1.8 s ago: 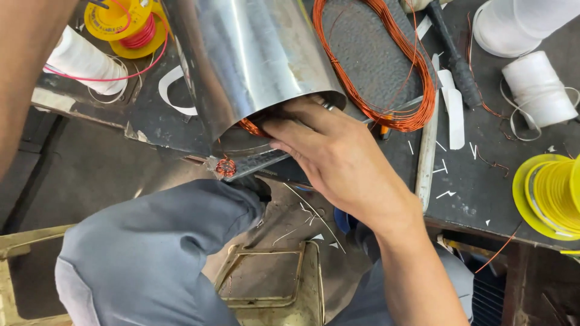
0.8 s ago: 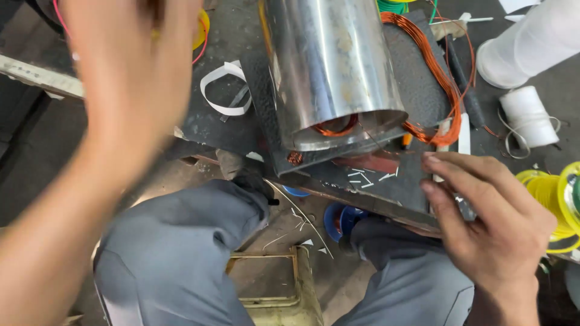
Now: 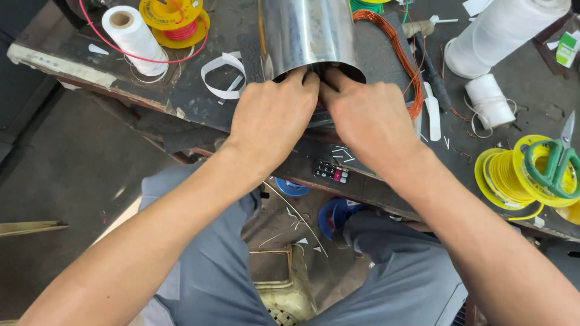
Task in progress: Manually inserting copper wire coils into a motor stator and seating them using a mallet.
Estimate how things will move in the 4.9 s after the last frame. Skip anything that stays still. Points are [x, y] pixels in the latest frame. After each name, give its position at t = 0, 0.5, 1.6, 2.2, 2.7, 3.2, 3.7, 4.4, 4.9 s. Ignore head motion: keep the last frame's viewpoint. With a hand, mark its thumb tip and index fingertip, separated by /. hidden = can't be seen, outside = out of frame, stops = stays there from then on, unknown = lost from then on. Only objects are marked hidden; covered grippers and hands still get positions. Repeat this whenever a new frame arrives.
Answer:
steel motor stator with copper windings: [310, 41] [309, 43] [307, 40] [310, 30] [311, 33] [317, 39] [317, 57] stops
left hand: [296, 93]/[302, 91] [294, 95]/[299, 94] [296, 66]/[265, 42] [285, 59]/[258, 39] [275, 69]/[259, 22] [277, 65]/[266, 28] [286, 72]/[267, 40] [283, 81]/[273, 14] [288, 87]/[273, 4]
right hand: [338, 99]/[328, 92] [334, 97]/[325, 92] [322, 114]/[319, 88] [307, 119]/[299, 84] [321, 136]/[307, 85] [315, 111]/[304, 74] [314, 94]/[311, 90] [330, 86]/[376, 63] [324, 80]/[339, 70]

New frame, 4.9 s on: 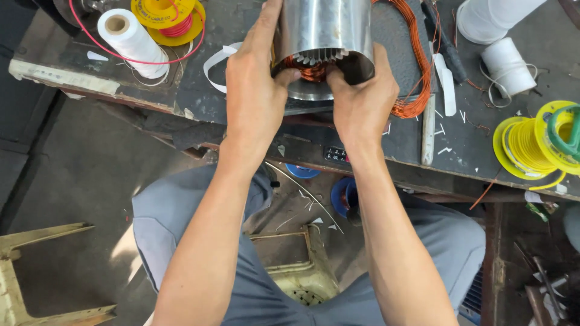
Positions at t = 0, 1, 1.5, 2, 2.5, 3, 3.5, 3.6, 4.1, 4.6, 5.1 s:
steel motor stator with copper windings: [323, 43] [334, 18] [329, 22] [332, 24] [328, 18] [333, 29] [328, 30] [327, 31] [334, 34] [327, 28] [319, 29]
mallet with black handle: [444, 41] outside [368, 121] [368, 118] [361, 107] [330, 97] [334, 95] [341, 102] [333, 98] [343, 93] [408, 127]
left hand: [296, 76]/outside [314, 75]/[282, 5] [313, 76]/[276, 8] [307, 82]/[279, 10] [307, 73]/[273, 7] [291, 83]/[273, 13] [293, 83]/[266, 19] [292, 86]/[264, 20] [288, 79]/[272, 15] [295, 69]/[277, 23] [300, 72]/[255, 34]
right hand: [333, 66]/[349, 54] [488, 27]/[500, 29] [362, 158]/[377, 126] [357, 142]/[374, 109] [351, 148]/[375, 114] [314, 141]/[334, 109] [321, 139]/[340, 105] [315, 141]/[334, 105] [320, 140]/[339, 107] [353, 140]/[359, 111] [398, 163]/[421, 134]

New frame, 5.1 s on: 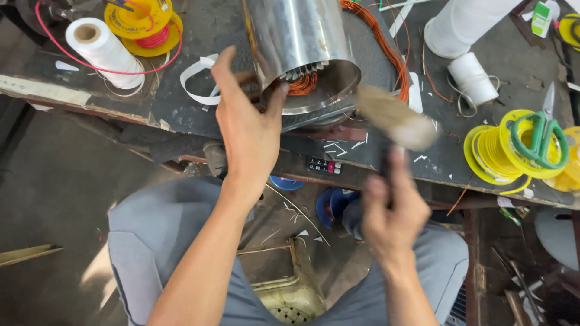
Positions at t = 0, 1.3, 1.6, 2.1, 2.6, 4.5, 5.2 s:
steel motor stator with copper windings: [299, 50] [304, 29] [309, 37] [370, 58] [389, 35] [385, 40] [368, 43]
mallet with black handle: [390, 145] [463, 120] stops
dark square turntable plate: [317, 71] [317, 71] [323, 72] [337, 56] [321, 52] [265, 50] [265, 50]
oval coil of copper wire: [379, 54] [379, 54] [380, 44] [318, 11] [283, 30] [259, 47] [259, 47]
left hand: [282, 91]/[236, 53] [219, 58]/[212, 27] outside [342, 118]/[322, 113] [344, 101]/[359, 76] [390, 21]/[383, 26] [344, 86]/[346, 93]
right hand: [381, 179]/[403, 151] [358, 91]/[380, 61] [364, 81]/[370, 72] [434, 107]/[416, 89] [447, 28]/[443, 6] [381, 64]/[391, 55] [372, 102]/[369, 83]

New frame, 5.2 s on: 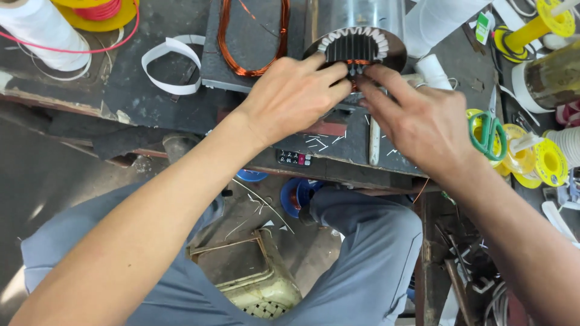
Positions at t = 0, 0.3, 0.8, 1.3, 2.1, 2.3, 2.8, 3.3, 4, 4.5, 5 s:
steel motor stator with copper windings: [361, 38] [373, 36] [378, 45] [370, 42] [374, 53] [378, 58] [371, 51] [370, 46] [366, 49] [363, 56] [362, 51]
left hand: [332, 81]/[334, 88] [345, 79]/[346, 84] [346, 88]/[354, 80] [342, 82]/[348, 75] [343, 89]/[348, 86] [333, 76]/[318, 47] [342, 85]/[311, 35] [349, 81]/[312, 31] [330, 91]/[328, 73] [344, 85]/[338, 92] [341, 81]/[339, 84]
right hand: [361, 99]/[359, 80] [364, 91]/[362, 77] [364, 83]/[367, 88] [350, 91]/[367, 93] [365, 105]/[366, 93] [408, 110]/[422, 88] [371, 91]/[378, 81] [372, 80]/[380, 81] [392, 102]/[399, 88] [372, 79]/[371, 86] [350, 94]/[369, 95]

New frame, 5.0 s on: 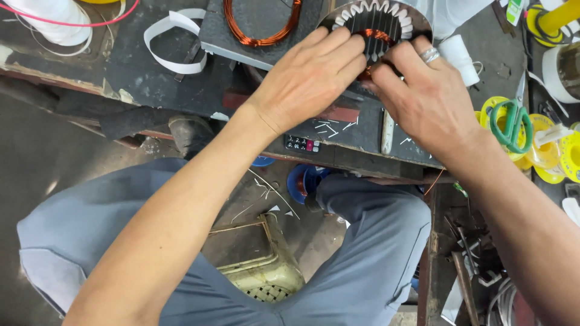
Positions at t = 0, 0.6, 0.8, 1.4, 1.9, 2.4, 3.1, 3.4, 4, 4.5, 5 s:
steel motor stator with copper windings: [379, 25] [380, 23] [389, 26] [376, 21] [371, 22] [387, 25] [390, 17] [393, 19] [383, 19] stops
left hand: [354, 60]/[351, 63] [360, 74]/[357, 66] [360, 68]/[354, 72] [352, 59]/[315, 4] [348, 48]/outside [337, 69]/[340, 42] [362, 59]/[360, 54] [367, 68]/[360, 59] [357, 69]/[359, 62] [364, 57]/[355, 54] [355, 69]/[356, 50]
right hand: [364, 75]/[384, 76] [371, 70]/[385, 79] [392, 70]/[390, 77] [394, 46]/[394, 57] [387, 48]/[401, 42] [387, 71]/[426, 43] [378, 66]/[406, 49] [385, 59]/[409, 57] [394, 56]/[380, 61] [366, 63]/[391, 57] [376, 71]/[383, 58]

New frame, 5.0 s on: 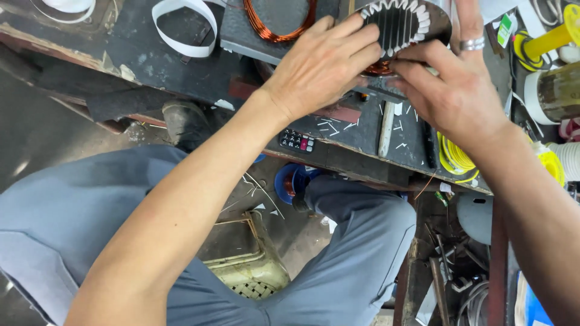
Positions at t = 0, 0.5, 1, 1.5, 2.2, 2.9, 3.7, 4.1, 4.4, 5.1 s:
steel motor stator with copper windings: [399, 23] [412, 35] [399, 31] [396, 25] [401, 21] [399, 12] [401, 17] [418, 21] [418, 18] [407, 31]
mallet with black handle: [431, 147] [431, 147] [431, 147] [441, 119] [450, 91] [383, 91] [442, 76] [418, 61] [421, 66] [482, 100]
left hand: [366, 73]/[370, 54] [378, 50]/[375, 61] [375, 49]/[341, 36] [375, 61]/[334, 14] [382, 80]/outside [379, 80]/outside [391, 82]/outside [396, 84]/[358, 3] [401, 81]/[365, 2] [378, 78]/outside
right hand: [387, 77]/[395, 65] [393, 64]/[403, 75] [404, 52]/[423, 60] [428, 70]/[435, 43] [447, 112]/[450, 116] [379, 134]/[388, 117] [450, 132]/[455, 87] [458, 107]/[438, 59] [462, 114]/[442, 65] [474, 152]/[499, 115]

